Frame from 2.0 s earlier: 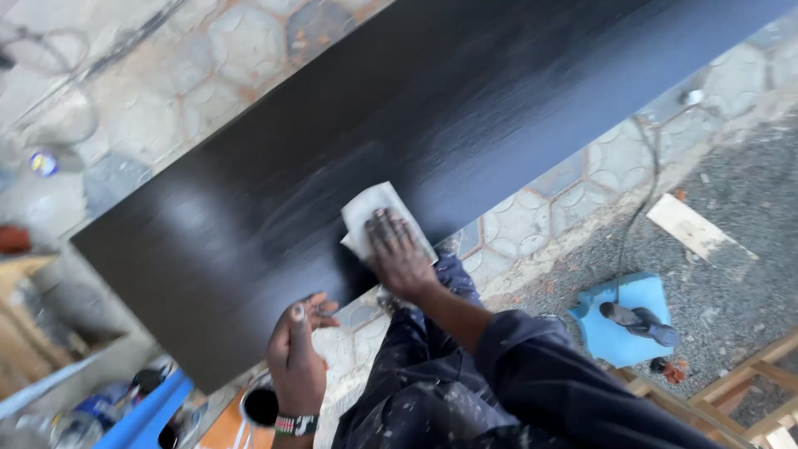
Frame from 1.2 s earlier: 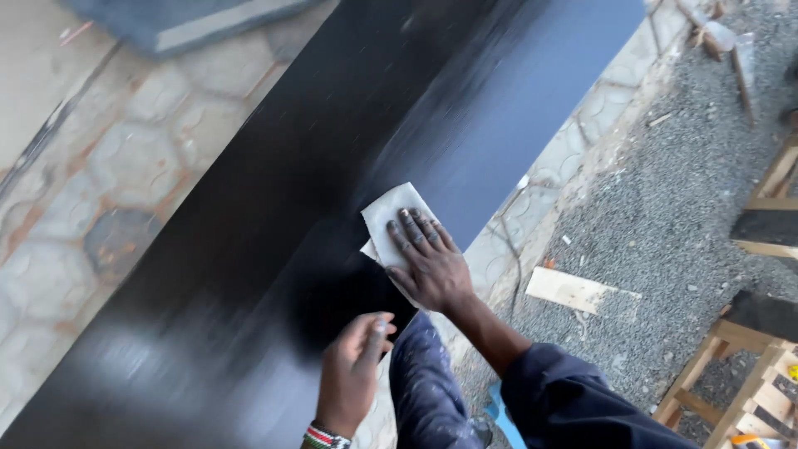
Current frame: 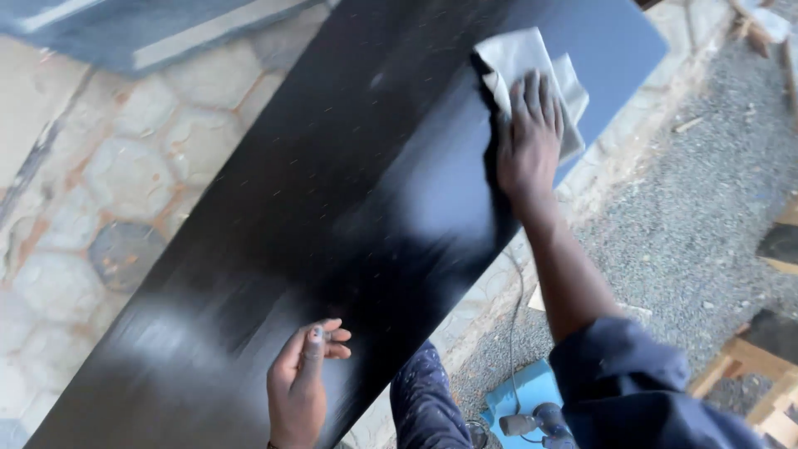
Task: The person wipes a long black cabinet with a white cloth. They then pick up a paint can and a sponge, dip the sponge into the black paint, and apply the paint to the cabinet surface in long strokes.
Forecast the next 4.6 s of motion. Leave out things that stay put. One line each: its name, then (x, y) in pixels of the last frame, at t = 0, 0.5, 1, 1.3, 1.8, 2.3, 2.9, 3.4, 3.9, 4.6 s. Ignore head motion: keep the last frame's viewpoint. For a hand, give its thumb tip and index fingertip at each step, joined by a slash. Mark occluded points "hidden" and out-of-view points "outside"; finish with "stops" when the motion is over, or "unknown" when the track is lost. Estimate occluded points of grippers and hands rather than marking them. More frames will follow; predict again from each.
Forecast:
white cloth: (530, 90) (283, 309) outside (216, 336) (413, 57) (283, 304) outside outside (349, 39) outside
left hand: (313, 332)/(338, 323) outside outside outside (354, 301)/(384, 292) (251, 311)/(295, 292) (315, 297)/(354, 283) outside/(283, 410) outside outside
right hand: (503, 115)/(515, 79) (265, 346)/(264, 314) outside/(186, 429) (242, 371)/(221, 340) (462, 102)/(445, 60) (332, 304)/(312, 288) outside (153, 412)/(149, 408) (375, 79)/(370, 73) outside

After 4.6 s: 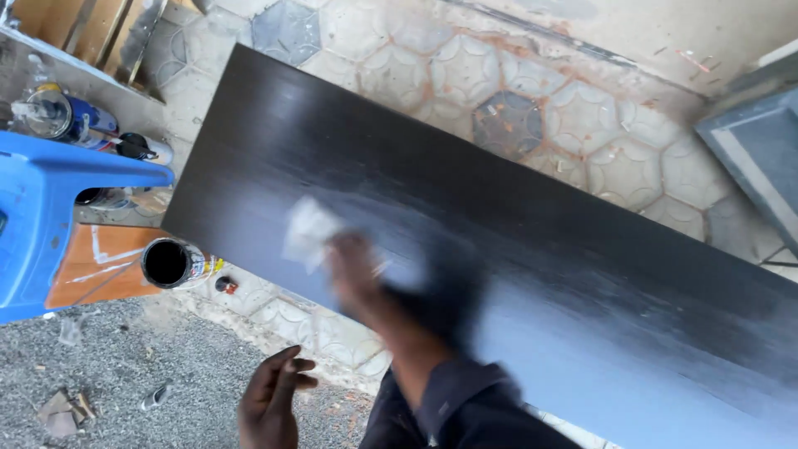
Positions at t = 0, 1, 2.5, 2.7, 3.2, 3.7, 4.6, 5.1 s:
white cloth: (314, 233) outside (74, 403) outside outside (14, 392) outside outside
left hand: (293, 366)/(300, 350) outside outside outside outside outside outside outside
right hand: (335, 264)/(331, 253) outside outside outside outside outside outside outside

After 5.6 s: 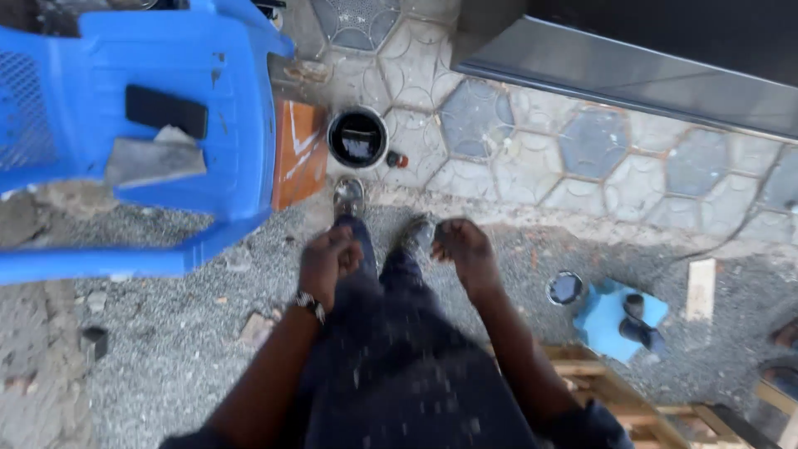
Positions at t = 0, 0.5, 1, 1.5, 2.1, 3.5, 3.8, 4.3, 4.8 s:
open yellow-labelled can of black paint: (357, 138) (356, 136) (355, 136) (369, 141) (454, 213) (459, 289) (494, 265) (540, 288) (520, 342)
paint-soaked black and orange sponge: (397, 160) (397, 160) (403, 170) (442, 239) (504, 329) (567, 318) (609, 403) outside outside
left hand: (347, 235)/(351, 232) (361, 179)/(351, 173) (379, 182)/(371, 180) (366, 178)/(366, 176) (396, 215)/(405, 205) (404, 253)/(410, 231) (430, 235)/(440, 205) (466, 255)/(475, 242) (458, 291)/(475, 265)
right hand: (442, 229)/(441, 228) (406, 182)/(401, 176) (403, 184)/(407, 181) (459, 240)/(455, 237) (499, 325)/(512, 321) (574, 316)/(578, 319) (594, 394)/(622, 393) outside outside

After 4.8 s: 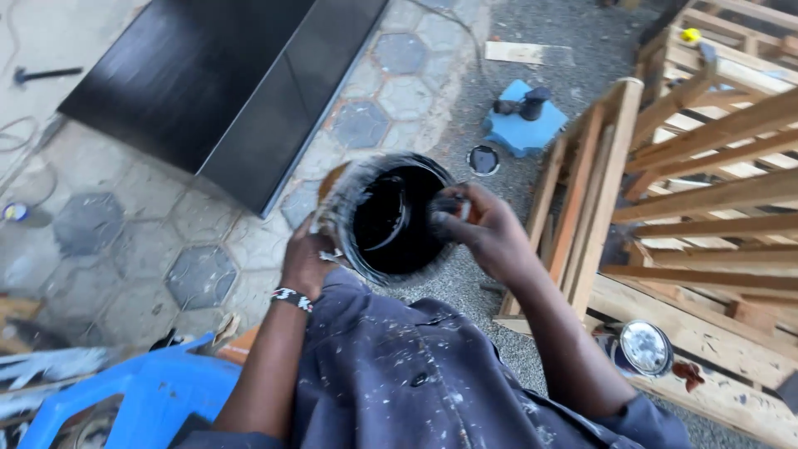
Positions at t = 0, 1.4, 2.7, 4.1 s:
open yellow-labelled can of black paint: (389, 218) (430, 233) (406, 229) (390, 203)
paint-soaked black and orange sponge: (449, 212) hidden (443, 239) (464, 246)
left hand: (341, 256)/(328, 238) (365, 259)/(353, 214) (351, 261)/(337, 221) (343, 244)/(322, 213)
right hand: (436, 216)/(440, 191) (438, 240)/(439, 230) (447, 223)/(439, 220) (472, 250)/(452, 234)

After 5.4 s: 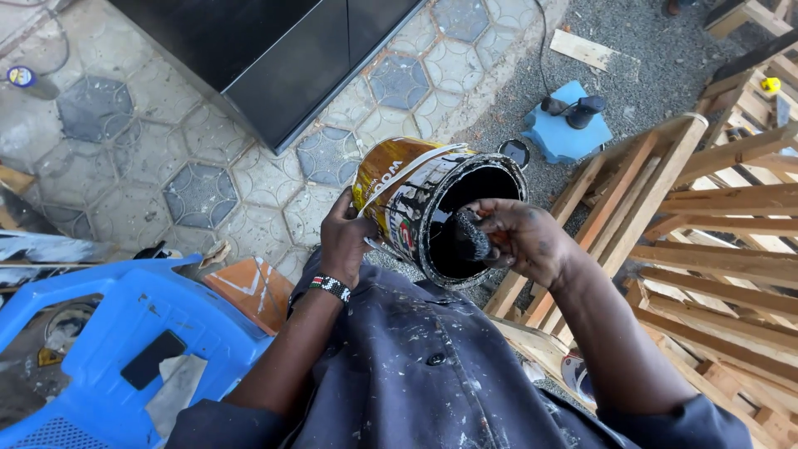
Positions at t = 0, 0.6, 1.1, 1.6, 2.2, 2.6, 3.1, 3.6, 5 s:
open yellow-labelled can of black paint: (436, 210) (413, 209) (384, 193) (388, 197) (387, 192) (400, 197) (422, 208) (415, 206) (411, 208)
paint-soaked black and orange sponge: (471, 237) (446, 240) (428, 257) (417, 226) (423, 227) (427, 201) (435, 213) (444, 224) (436, 240)
left hand: (375, 230)/(367, 185) (360, 233)/(337, 199) (336, 232)/(318, 204) (339, 232)/(322, 201) (340, 226)/(325, 195) (348, 229)/(336, 191) (359, 233)/(347, 190) (352, 235)/(341, 195) (356, 235)/(339, 197)
right hand: (481, 227)/(469, 206) (461, 234)/(446, 221) (433, 247)/(419, 240) (416, 237)/(419, 226) (420, 236)/(422, 232) (426, 214)/(426, 195) (425, 214)/(426, 208) (451, 206)/(448, 204) (450, 238)/(437, 215)

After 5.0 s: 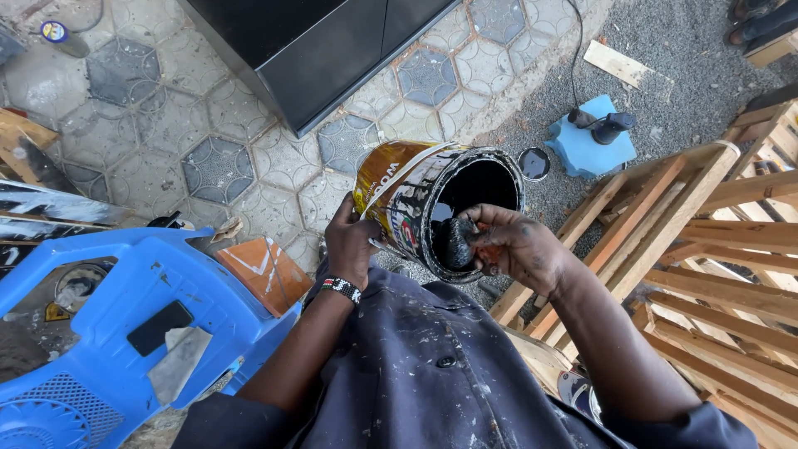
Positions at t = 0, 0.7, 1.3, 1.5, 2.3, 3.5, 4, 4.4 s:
open yellow-labelled can of black paint: (436, 207) (435, 221) (425, 220) (425, 214) (284, 134) outside outside outside
paint-soaked black and orange sponge: (461, 242) (474, 250) (472, 242) (459, 245) (357, 122) (313, 25) outside outside
left hand: (379, 229)/(365, 188) (381, 236)/(353, 199) (374, 236)/(343, 206) (371, 235)/(342, 206) (255, 182)/(244, 172) (213, 29)/(203, 15) (205, 3)/outside outside
right hand: (475, 242)/(464, 218) (476, 238)/(463, 235) (466, 228)/(460, 226) (456, 228)/(454, 227) (369, 119)/(355, 101) (324, 24)/(320, 19) outside outside

